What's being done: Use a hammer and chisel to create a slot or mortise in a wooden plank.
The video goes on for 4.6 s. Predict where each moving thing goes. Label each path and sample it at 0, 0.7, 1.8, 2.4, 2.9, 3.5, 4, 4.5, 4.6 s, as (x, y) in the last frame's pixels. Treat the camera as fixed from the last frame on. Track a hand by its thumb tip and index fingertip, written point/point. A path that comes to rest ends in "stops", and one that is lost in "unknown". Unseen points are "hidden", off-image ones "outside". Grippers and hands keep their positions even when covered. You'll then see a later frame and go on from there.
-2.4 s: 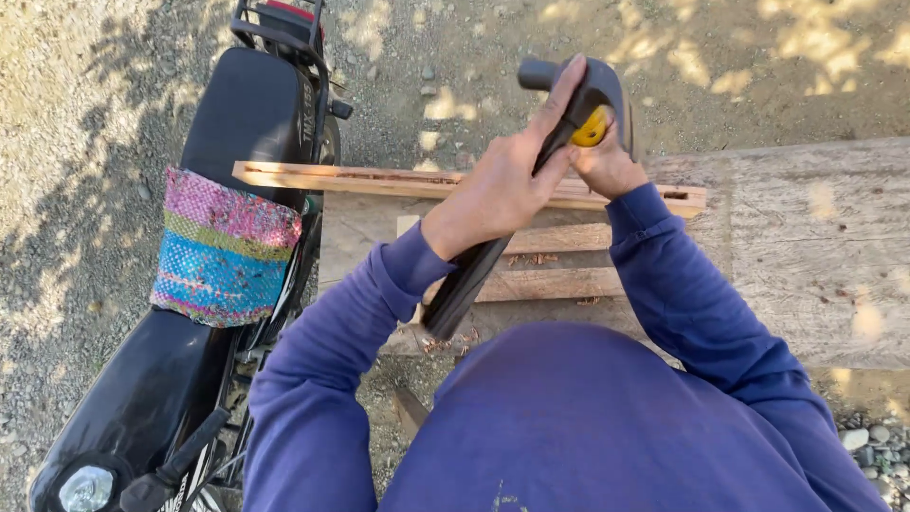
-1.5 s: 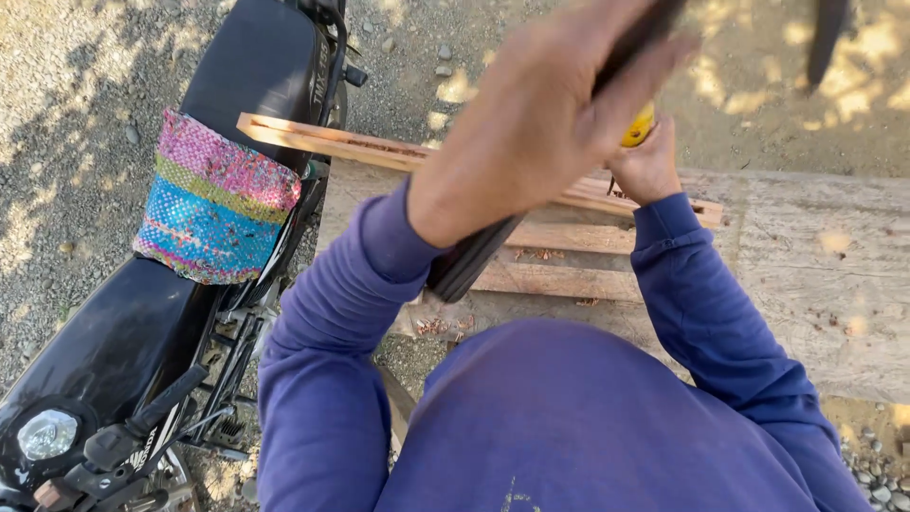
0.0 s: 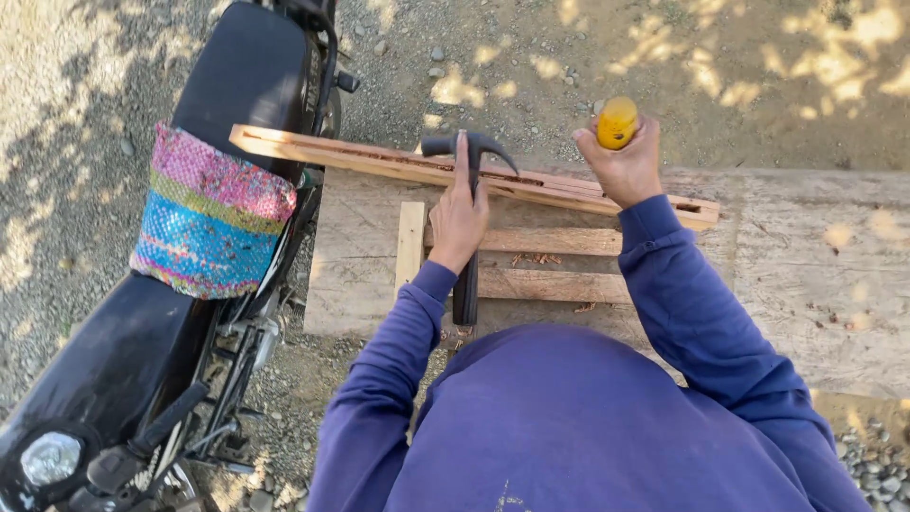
black claw hammer: (466, 213) (479, 229) (481, 230) (482, 234) (489, 230) stops
yellow-handled chisel: (614, 139) (562, 150) (746, 168) (560, 212) (511, 249) (535, 219) stops
left hand: (484, 182)/(453, 135) (487, 200)/(459, 155) (492, 200)/(464, 156) (492, 203)/(463, 159) (507, 215)/(460, 163) (511, 219)/(466, 161) (517, 222)/(469, 161) stops
right hand: (575, 133)/(590, 134) (524, 137)/(544, 135) (722, 138)/(737, 146) (538, 217)/(549, 201) (483, 269)/(481, 241) (501, 234)/(513, 210) (501, 232)/(513, 206) stops

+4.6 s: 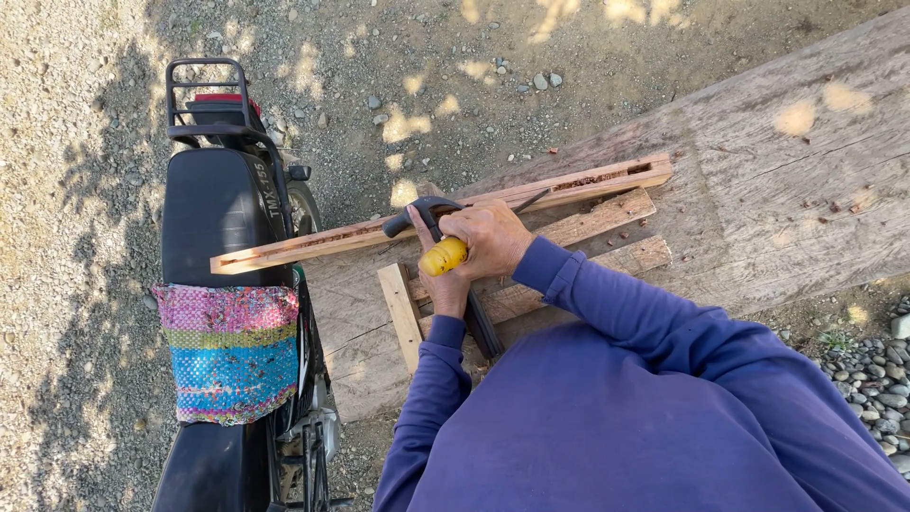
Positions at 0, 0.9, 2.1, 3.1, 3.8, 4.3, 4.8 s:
black claw hammer: (452, 262) (452, 265) (450, 265) (441, 266) (439, 200) (206, 186) (296, 218)
yellow-handled chisel: (476, 238) (477, 234) (475, 227) (529, 114) (511, 125) (498, 135) (490, 135)
left hand: (474, 244)/(402, 211) (474, 245)/(403, 214) (459, 245)/(401, 213) (440, 231)/(396, 200) (472, 152)/(424, 55) (283, 149)/(112, 74) (359, 167)/(220, 63)
right hand: (452, 265)/(457, 239) (448, 258)/(457, 237) (446, 254)/(454, 228) (489, 117)/(500, 112) (480, 134)/(488, 120) (469, 149)/(478, 141) (462, 153)/(468, 141)

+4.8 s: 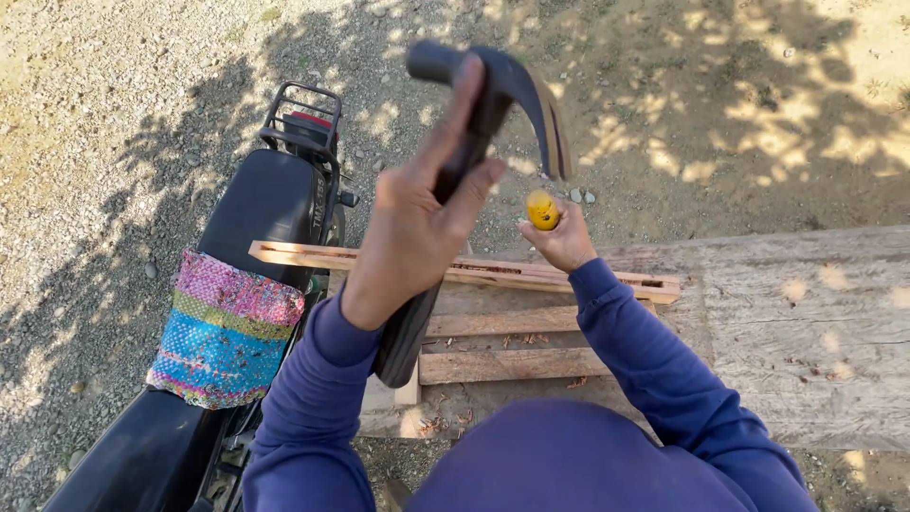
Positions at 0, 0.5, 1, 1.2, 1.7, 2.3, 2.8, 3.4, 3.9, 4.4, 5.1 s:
black claw hammer: (448, 199) (470, 268) (484, 266) (455, 261) (482, 256) (476, 254) (449, 254) (422, 283) (454, 298) (460, 308) (458, 297)
yellow-handled chisel: (546, 219) (550, 225) (553, 226) (552, 218) (551, 210) (556, 212) (543, 209) (532, 208) (528, 214) (487, 244) (633, 201)
left hand: (501, 183)/(471, 83) (523, 236)/(521, 155) (523, 220)/(505, 145) (508, 220)/(493, 134) (515, 237)/(518, 168) (504, 198)/(501, 174) (510, 214)/(504, 150) (432, 251)/(401, 215) (462, 273)/(441, 239) (467, 278)/(447, 251) (466, 273)/(445, 237)
right hand: (519, 225)/(526, 218) (521, 228)/(525, 208) (521, 225)/(526, 214) (523, 224)/(530, 214) (522, 212)/(529, 209) (521, 208)/(531, 197) (512, 208)/(518, 204) (506, 212)/(517, 209) (503, 216)/(511, 214) (459, 244)/(471, 235) (604, 191)/(613, 194)

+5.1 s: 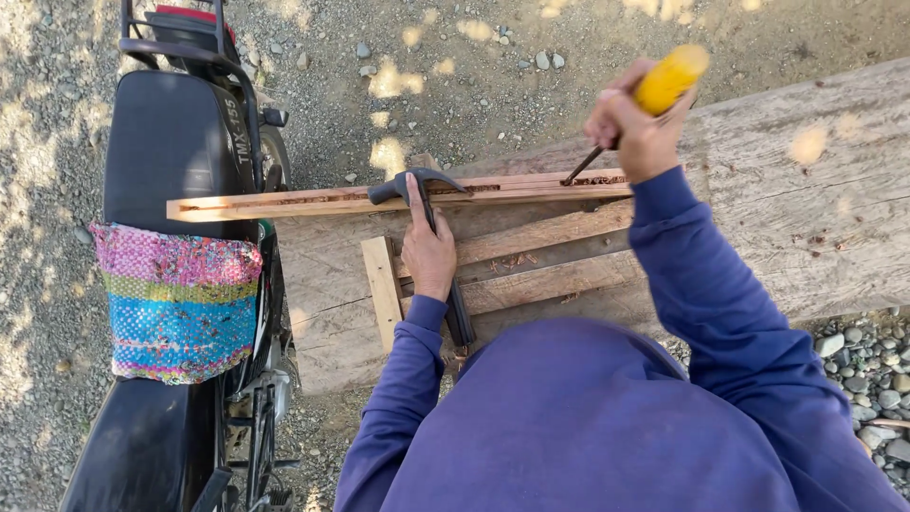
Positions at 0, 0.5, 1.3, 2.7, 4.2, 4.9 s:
black claw hammer: (434, 246) (433, 247) (434, 245) (430, 274) (390, 300) (393, 291)
yellow-handled chisel: (638, 108) (742, 108) (629, 124) (552, 129) (520, 149) (535, 130)
left hand: (438, 214)/(403, 177) (436, 212)/(401, 177) (436, 212)/(400, 177) (488, 225)/(472, 130) (459, 247)/(403, 126) (460, 246)/(394, 117)
right hand: (600, 97)/(611, 101) (725, 65)/(759, 63) (603, 100)/(621, 104) (511, 131)/(519, 117) (486, 151)/(492, 134) (506, 132)/(509, 117)

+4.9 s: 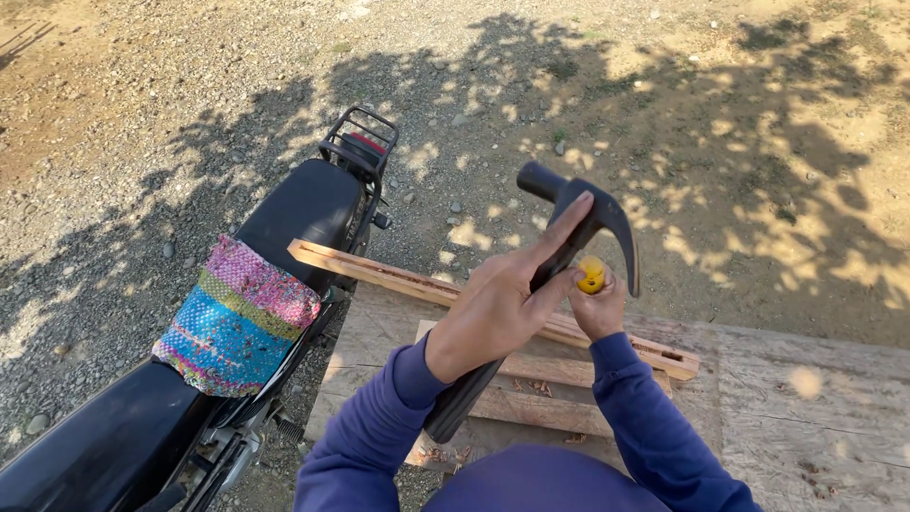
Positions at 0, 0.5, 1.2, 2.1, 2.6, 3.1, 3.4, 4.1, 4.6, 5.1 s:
black claw hammer: (522, 296) (528, 342) (511, 340) (540, 266) (552, 330) (542, 316) (552, 276) (542, 267) (517, 336) (478, 343)
left hand: (576, 282)/(577, 198) (577, 311)/(585, 240) (562, 315)/(559, 241) (593, 260)/(579, 182) (605, 312)/(624, 249) (588, 298)/(598, 229) (607, 272)/(599, 193) (594, 266)/(583, 184) (561, 308)/(556, 241) (494, 315)/(478, 273)
right hand: (570, 278)/(574, 270) (570, 280)/(576, 264) (565, 282)/(570, 266) (572, 272)/(581, 272) (614, 258)/(597, 261) (573, 276)/(582, 270) (570, 269)/(578, 263) (566, 276)/(578, 272) stops

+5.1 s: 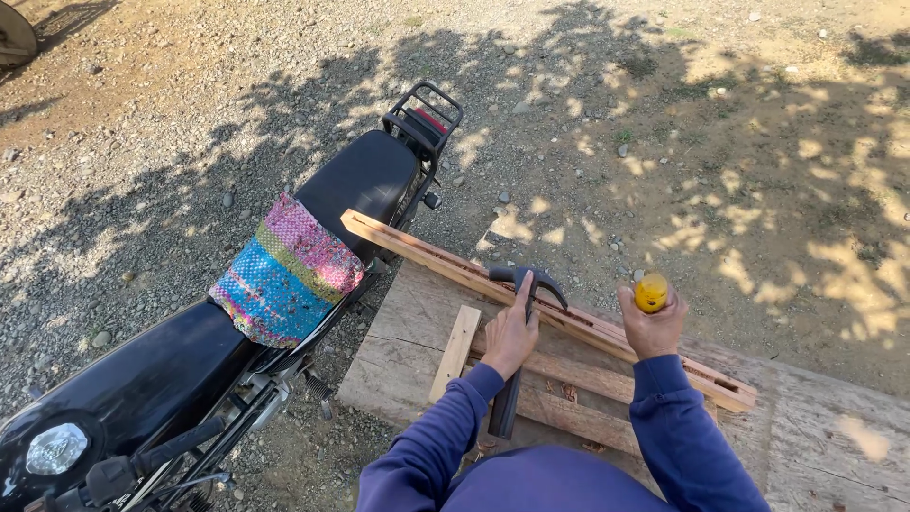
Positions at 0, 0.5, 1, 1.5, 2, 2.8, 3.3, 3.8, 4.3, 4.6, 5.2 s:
yellow-handled chisel: (650, 304) (652, 300) (589, 287) (580, 288) (739, 324) (545, 305) (550, 306) (549, 306) (564, 301) (564, 301) (720, 304)
left hand: (535, 316)/(525, 271) (542, 325)/(533, 283) (547, 326)/(537, 286) (547, 323)/(538, 291) (544, 322)/(536, 280) (537, 321)/(524, 289) (531, 321)/(519, 306) (536, 329)/(523, 299) (523, 325)/(515, 307) (519, 326)/(512, 309) (522, 316)/(517, 273)
right hand: (623, 285)/(632, 290) (626, 293)/(630, 292) (554, 279)/(569, 286) (546, 279)/(565, 284) (746, 292)/(743, 315) (513, 309)/(526, 293) (519, 301)/(528, 290) (516, 306)/(528, 289) (528, 299)/(544, 283) (528, 297)/(544, 282) (701, 277)/(706, 288)

